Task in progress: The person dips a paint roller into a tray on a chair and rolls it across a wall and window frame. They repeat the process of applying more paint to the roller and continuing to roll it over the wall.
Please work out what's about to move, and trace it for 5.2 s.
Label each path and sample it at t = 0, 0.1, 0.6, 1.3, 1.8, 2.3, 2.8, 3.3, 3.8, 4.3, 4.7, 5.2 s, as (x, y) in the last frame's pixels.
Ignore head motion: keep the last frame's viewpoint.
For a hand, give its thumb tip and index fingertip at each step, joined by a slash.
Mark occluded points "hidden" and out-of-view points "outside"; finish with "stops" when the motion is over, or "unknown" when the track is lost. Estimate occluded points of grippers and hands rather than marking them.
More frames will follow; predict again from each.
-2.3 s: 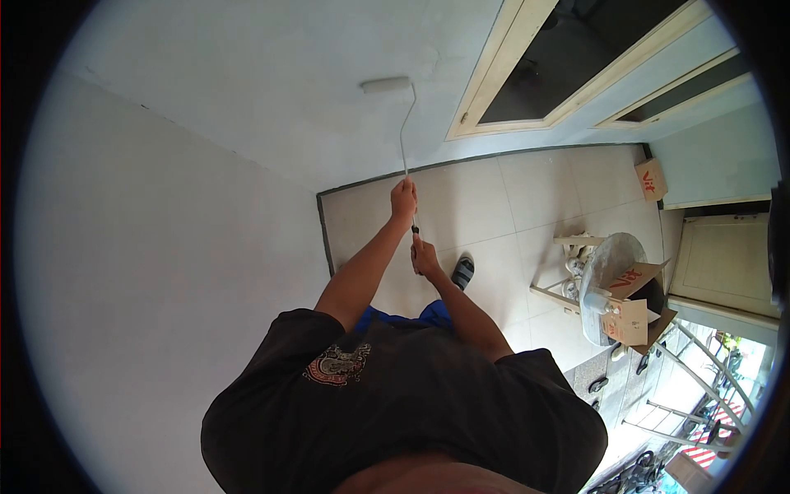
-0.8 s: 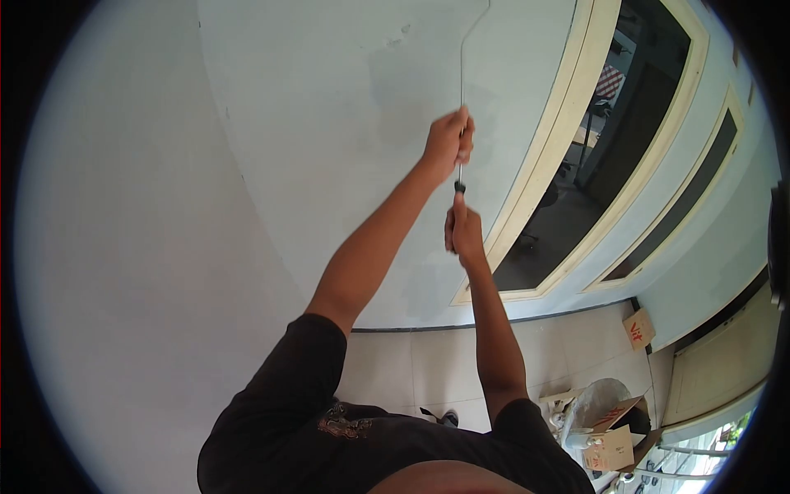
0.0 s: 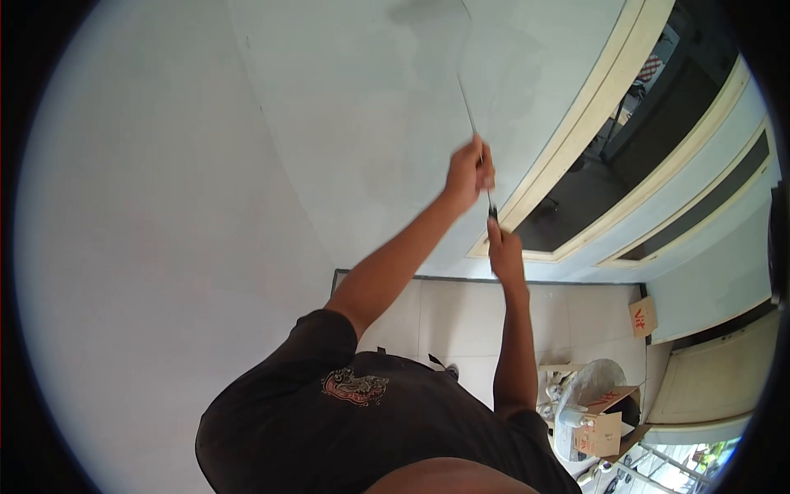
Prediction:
long-handled paint roller: (469, 111) (457, 68) (447, 255) (463, 310) (482, 301) (458, 281) (462, 287) (552, 332) (578, 412) (515, 486) outside outside
left hand: (474, 134)/(485, 158) (461, 77)/(479, 102) (449, 264)/(452, 281) (467, 328)/(463, 331) (494, 332)/(488, 326) (465, 307)/(462, 313) (466, 312)/(463, 321) (543, 367)/(538, 370) (552, 436)/(550, 438) (529, 447)/(521, 445) (482, 491)/(473, 493) outside
right hand: (490, 220)/(491, 242) (490, 176)/(498, 206) (445, 316)/(444, 338) (457, 347)/(458, 365) (494, 346)/(502, 360) (464, 334)/(473, 350) (451, 343)/(452, 362) (517, 394)/(511, 409) (522, 440)/(509, 448) (491, 457)/(482, 455) (440, 475)/(435, 471) (423, 486)/(421, 481)

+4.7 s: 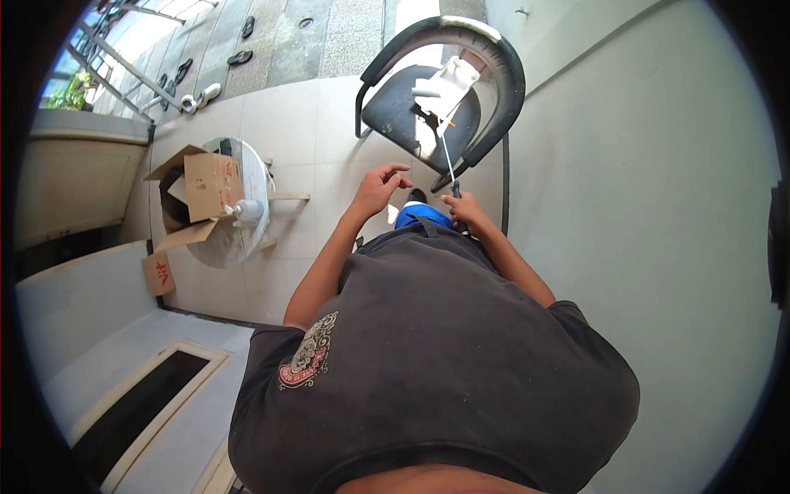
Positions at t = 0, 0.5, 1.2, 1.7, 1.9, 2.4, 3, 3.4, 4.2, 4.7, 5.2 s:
long-handled paint roller: (446, 148) (462, 123) (450, 87) (443, 83) (444, 82) (438, 85) (429, 104) (432, 95) (435, 90) (424, 105) (431, 96)
left hand: (399, 175)/(408, 170) (438, 120)/(445, 120) (417, 14)/(427, 17) (401, 5)/(410, 8) (396, 4)/(405, 6) (388, 9)/(397, 10) (391, 14)/(399, 17) stops
right hand: (444, 195)/(449, 202) (455, 171)/(458, 179) (426, 101)/(424, 105) (423, 94)/(422, 95) (424, 94)/(423, 94) (416, 103)/(414, 106) (419, 123)/(405, 132) (424, 107)/(409, 116) (427, 101)/(414, 110) (416, 124)/(404, 133) (424, 106)/(413, 118)

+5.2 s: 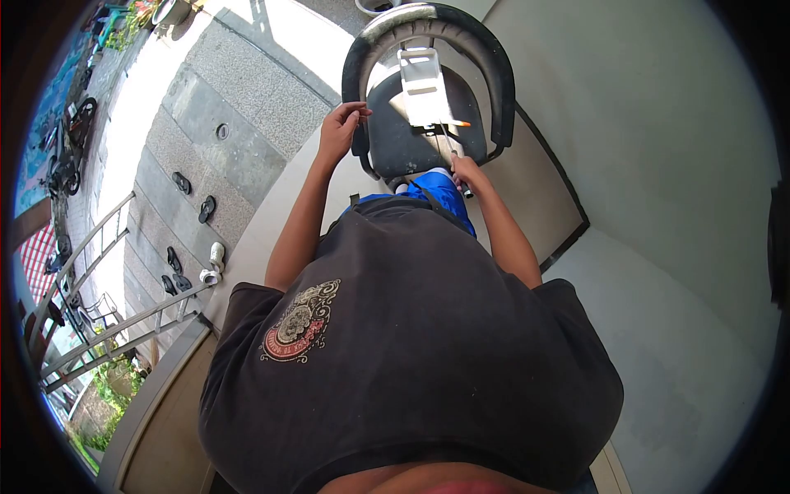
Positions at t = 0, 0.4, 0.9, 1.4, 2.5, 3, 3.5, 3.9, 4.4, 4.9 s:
long-handled paint roller: (446, 136) (447, 147) (445, 132) (443, 147) (442, 147) (442, 125) (512, 161) (599, 264) (592, 342) (615, 387)
left hand: (357, 112)/(365, 105) (360, 111)/(369, 103) (361, 113)/(370, 106) (363, 117)/(373, 110) (360, 123)/(369, 117) (387, 124)/(393, 120) (517, 187)/(510, 171) (581, 299)/(587, 289) (571, 361)/(574, 356) (601, 347)/(599, 352)
right hand: (450, 152)/(452, 170) (453, 169)/(454, 188) (453, 153)/(445, 162) (455, 183)/(453, 177) (453, 188)/(452, 173) (451, 166)/(455, 148) (514, 253)/(526, 244) (530, 310)/(531, 307) (536, 349)/(524, 343) (583, 379)/(575, 370)

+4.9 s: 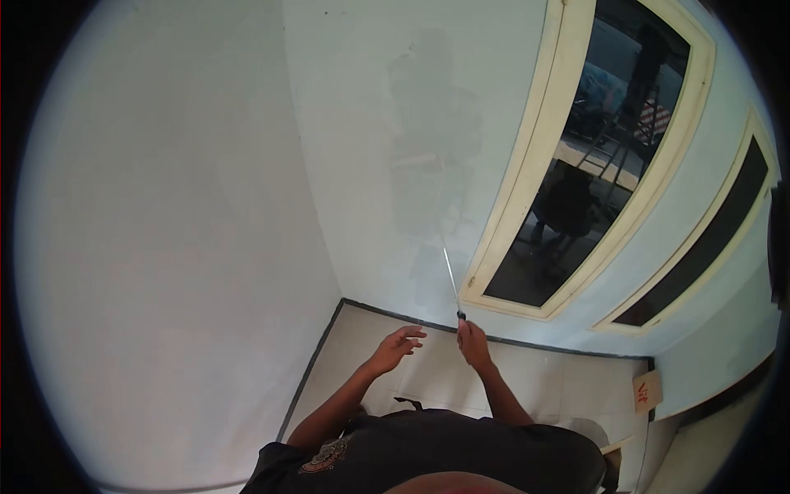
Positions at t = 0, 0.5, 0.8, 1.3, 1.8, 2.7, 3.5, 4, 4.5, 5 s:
long-handled paint roller: (446, 253) (491, 225) (482, 219) (487, 197) (498, 158) (466, 228) (466, 247) (491, 180) (456, 279) (499, 168)
left hand: (414, 342)/(422, 330) (401, 277)/(409, 271) (464, 245)/(469, 248) (489, 206)/(491, 221) (500, 166)/(500, 183) (465, 236)/(466, 250) (466, 254)/(467, 268) (492, 187)/(493, 203) (455, 283)/(456, 295) (500, 174)/(503, 189)
right hand: (462, 320)/(459, 336) (475, 280)/(465, 296) (462, 276)/(454, 288) (472, 261)/(461, 273) (485, 227)/(473, 245) (450, 290)/(439, 303) (450, 302)/(440, 315) (478, 247)/(468, 263) (440, 328)/(431, 340) (484, 233)/(474, 249)

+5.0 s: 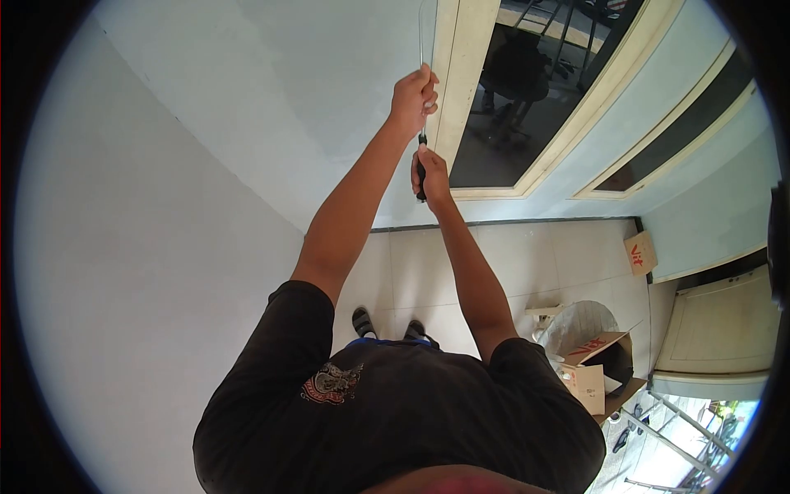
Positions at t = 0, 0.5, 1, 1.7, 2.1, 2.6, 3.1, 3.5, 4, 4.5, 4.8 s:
long-handled paint roller: (421, 56) (423, 163) outside outside (359, 112) outside (442, 78) outside (433, 63) outside (420, 103)
left hand: (425, 64)/(434, 83) (424, 174)/(430, 189) outside/(386, 3) outside (357, 118)/(363, 134) outside (444, 86)/(452, 103) outside (434, 73)/(444, 90) outside (423, 111)/(431, 130)
right hand: (423, 145)/(416, 168) (426, 235)/(422, 253) (380, 81)/(375, 113) (387, 24)/(376, 59) (348, 203)/(339, 224) (425, 41)/(408, 70) (446, 171)/(439, 199) outside/(416, 21) (439, 158)/(434, 187) (415, 43)/(410, 76) (426, 197)/(423, 220)

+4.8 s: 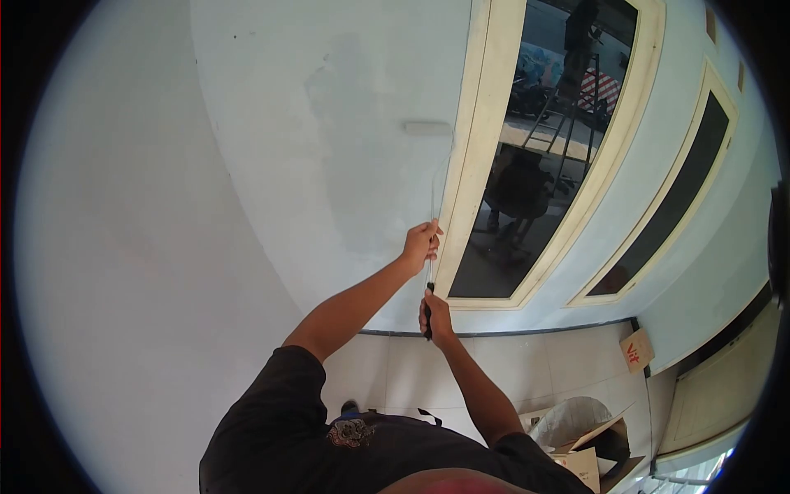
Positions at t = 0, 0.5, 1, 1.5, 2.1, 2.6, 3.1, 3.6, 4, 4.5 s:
long-handled paint roller: (433, 212) (428, 219) (410, 202) (444, 124) (423, 49) (434, 21) (448, 6) (463, 70) (453, 93) outside
left hand: (435, 218)/(440, 235) (440, 246)/(446, 263) (417, 227)/(429, 235) (438, 133)/(440, 120) (461, 67)/(450, 88) (484, 16)/(473, 45) outside/(454, 10) (485, 121)/(478, 124) (467, 101)/(462, 89) outside
right hand: (430, 288)/(426, 307) (448, 292)/(441, 310) (410, 290)/(408, 308) (441, 229)/(455, 202) (413, 195)/(438, 208) (482, 80)/(488, 136) (488, 55)/(494, 40) (447, 197)/(452, 188) (445, 196)/(464, 171) (460, 48)/(458, 33)

